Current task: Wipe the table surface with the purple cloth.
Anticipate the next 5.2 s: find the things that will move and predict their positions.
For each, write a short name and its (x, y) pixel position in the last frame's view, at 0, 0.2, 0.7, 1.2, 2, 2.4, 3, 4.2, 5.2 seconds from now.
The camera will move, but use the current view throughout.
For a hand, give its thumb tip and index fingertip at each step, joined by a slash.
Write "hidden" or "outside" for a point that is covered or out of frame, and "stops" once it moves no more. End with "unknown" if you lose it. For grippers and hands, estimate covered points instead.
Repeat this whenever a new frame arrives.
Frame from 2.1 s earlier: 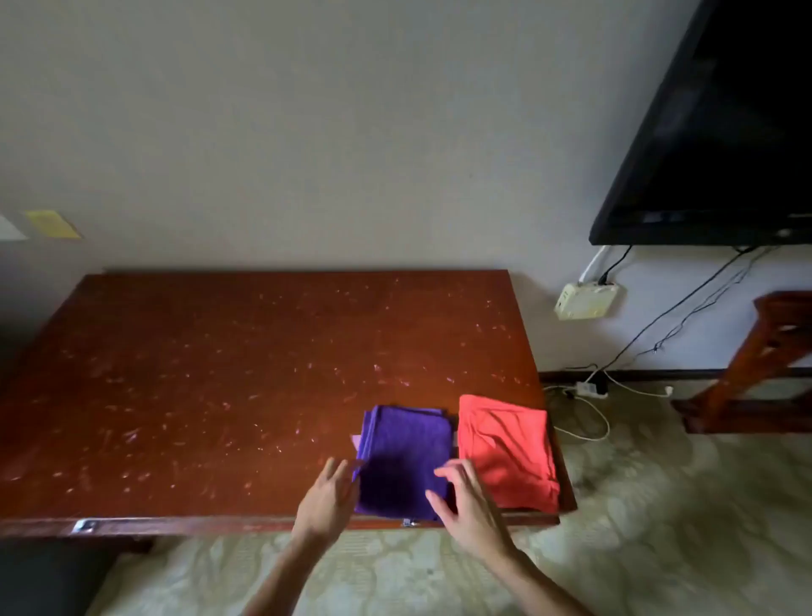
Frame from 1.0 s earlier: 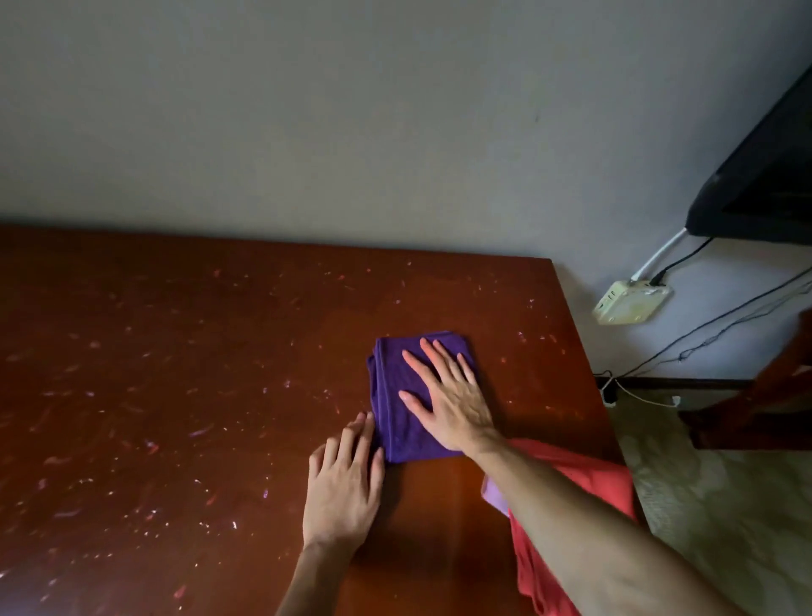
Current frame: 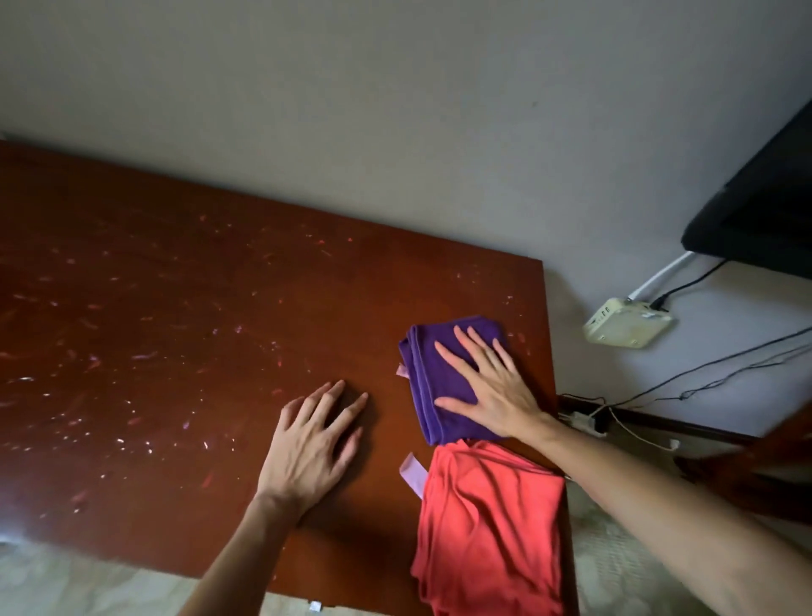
purple cloth: (457, 381) (463, 371) (459, 273) (518, 403) (490, 312) (416, 383) (416, 309) (342, 457) (331, 246)
left hand: (357, 431)/(359, 398) (357, 432)/(361, 396) (354, 427)/(363, 392) (353, 428)/(361, 392) (353, 426)/(361, 393) (346, 424)/(346, 397) (341, 427)/(348, 399) (241, 425)/(239, 412) (160, 427)/(182, 386)
right hand: (437, 397)/(440, 343) (443, 382)/(445, 332) (434, 275)/(452, 246) (491, 411)/(504, 362) (459, 315)/(487, 282) (392, 404)/(400, 345) (388, 316)/(414, 280) (284, 485)/(323, 414) (296, 248)/(325, 221)

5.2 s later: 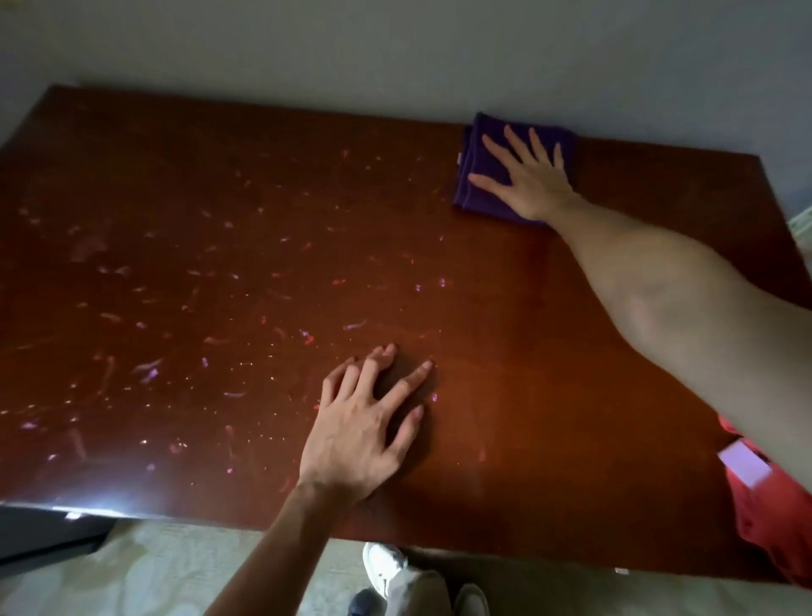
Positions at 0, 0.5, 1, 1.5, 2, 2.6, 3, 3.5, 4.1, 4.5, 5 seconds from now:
purple cloth: (515, 170) (507, 456) (473, 239) (468, 188) (471, 470) (394, 165) (371, 240) (341, 455) (260, 178) (247, 333) (237, 340)
left hand: (417, 406)/(423, 358) (399, 409)/(407, 364) (397, 405)/(400, 362) (397, 401)/(402, 362) (382, 399)/(396, 368) (313, 387)/(321, 345) (210, 397)/(213, 358) (168, 510)/(117, 442) (133, 486)/(14, 440) (145, 486)/(19, 440) (171, 483)/(36, 438)
right hand: (471, 179)/(490, 140) (445, 501)/(460, 403) (428, 254)/(442, 204) (420, 202)/(444, 160) (408, 516)/(419, 418) (344, 172)/(372, 133) (310, 261)/(344, 208) (269, 504)/(300, 405) (198, 192)/(240, 154) (183, 374)/(214, 299) (177, 374)/(202, 300)

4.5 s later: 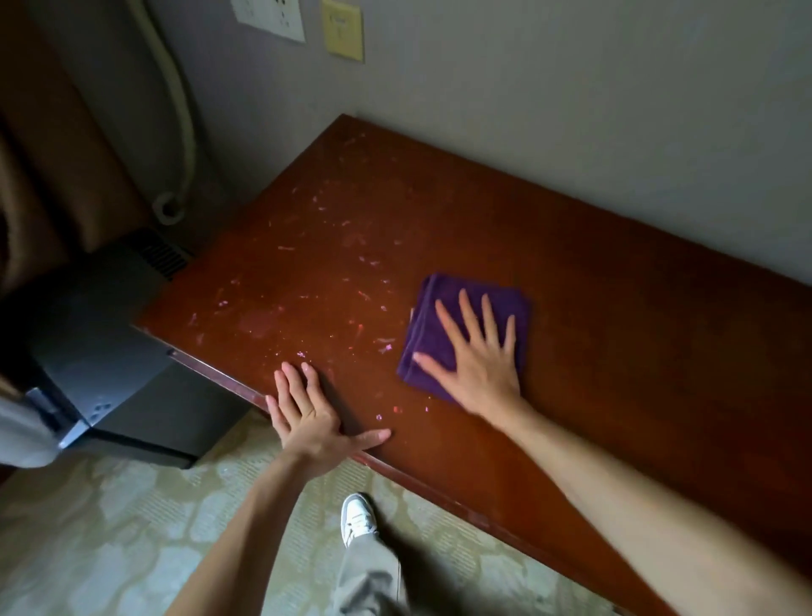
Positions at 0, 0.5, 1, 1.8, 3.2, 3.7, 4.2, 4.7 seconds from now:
purple cloth: (466, 340) (456, 342) (466, 179) (426, 408) (416, 418) (359, 278) (353, 228) (377, 375)
left hand: (400, 427)/(303, 361) (390, 432)/(303, 363) (387, 423)/(309, 357) (375, 456)/(320, 361) (345, 405)/(315, 353) (251, 329)/(222, 316) (246, 326)/(218, 304) (234, 312)/(216, 310)
right hand: (418, 355)/(441, 306) (411, 353)/(433, 303) (424, 175)/(457, 160) (374, 436)/(390, 366) (362, 450)/(387, 380) (312, 290)/(339, 248) (309, 235)/(340, 204) (327, 398)/(351, 341)

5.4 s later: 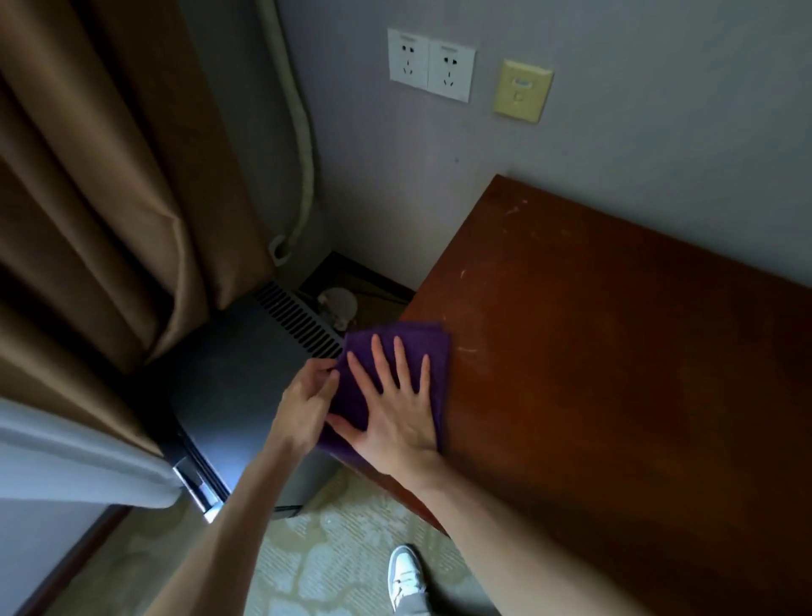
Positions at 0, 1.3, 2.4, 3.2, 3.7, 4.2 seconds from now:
purple cloth: (387, 394) (489, 238) (557, 246) (669, 596) (638, 339) (638, 295)
left hand: (336, 372)/(343, 366) (418, 390)/(406, 355) (468, 373)/(465, 337) (474, 373)/(466, 333) stops
right hand: (331, 415)/(356, 355) (454, 242)/(483, 213) (524, 250)/(553, 220) (610, 607)/(658, 538) (608, 343)/(633, 298) (603, 304)/(627, 267)

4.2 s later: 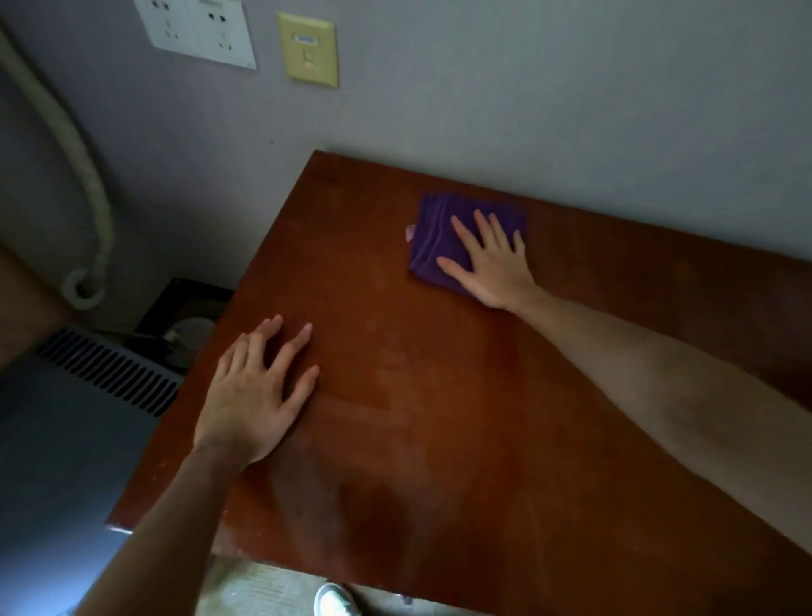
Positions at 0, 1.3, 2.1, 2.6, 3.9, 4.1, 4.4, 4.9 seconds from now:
purple cloth: (468, 246) (411, 198) (625, 536) (630, 487) (623, 408) (583, 279) (572, 227) (626, 288)
left hand: (312, 371)/(302, 326) (309, 370)/(300, 326) (318, 370)/(303, 330) (553, 384)/(551, 350) (544, 423)/(536, 317) (571, 405)/(536, 316) (580, 401)/(539, 316) (585, 391)/(540, 318)
right hand: (439, 262)/(454, 221) (382, 210)/(399, 172) (599, 573)/(623, 492) (587, 498)/(617, 429) (580, 430)/(597, 363) (551, 287)/(564, 247) (543, 232)/(552, 200) (608, 311)/(610, 264)

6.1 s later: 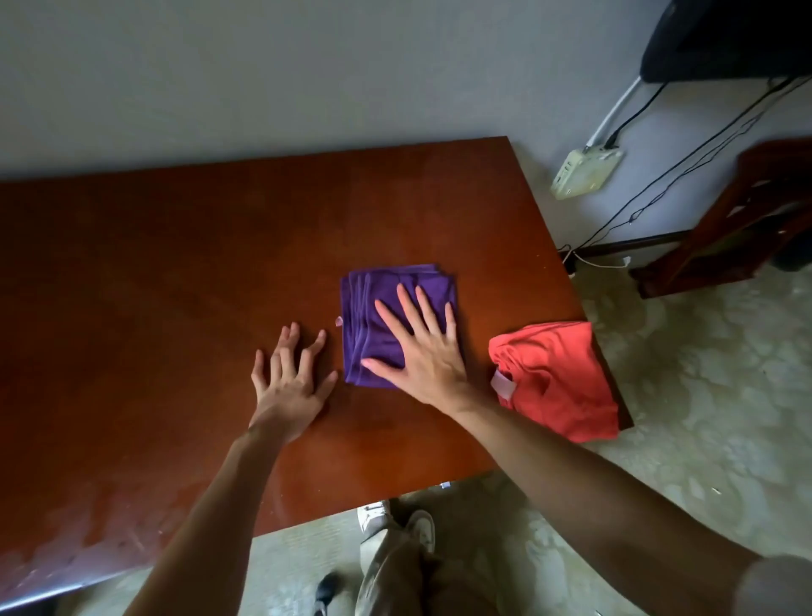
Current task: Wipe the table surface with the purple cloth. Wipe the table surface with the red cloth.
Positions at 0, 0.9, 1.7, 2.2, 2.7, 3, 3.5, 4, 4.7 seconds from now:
purple cloth: (400, 325) (436, 414) stops
red cloth: (558, 380) (528, 379) (474, 160) (532, 313) (515, 321) (467, 271) (409, 191) (416, 289) (371, 202)
left hand: (332, 370)/(320, 333) (482, 359)/(467, 335) (472, 358)/(455, 326) (476, 360)/(458, 327) (401, 352)/(365, 318) (382, 349)/(338, 321) (362, 349)/(338, 321) stops
right hand: (368, 361)/(384, 302) (525, 374)/(529, 331) (449, 164)/(462, 132) (521, 341)/(523, 287) (498, 339)/(493, 289) (445, 292)/(434, 244) (377, 213)/(385, 174) (387, 313)/(383, 261) (338, 233)/(342, 189)

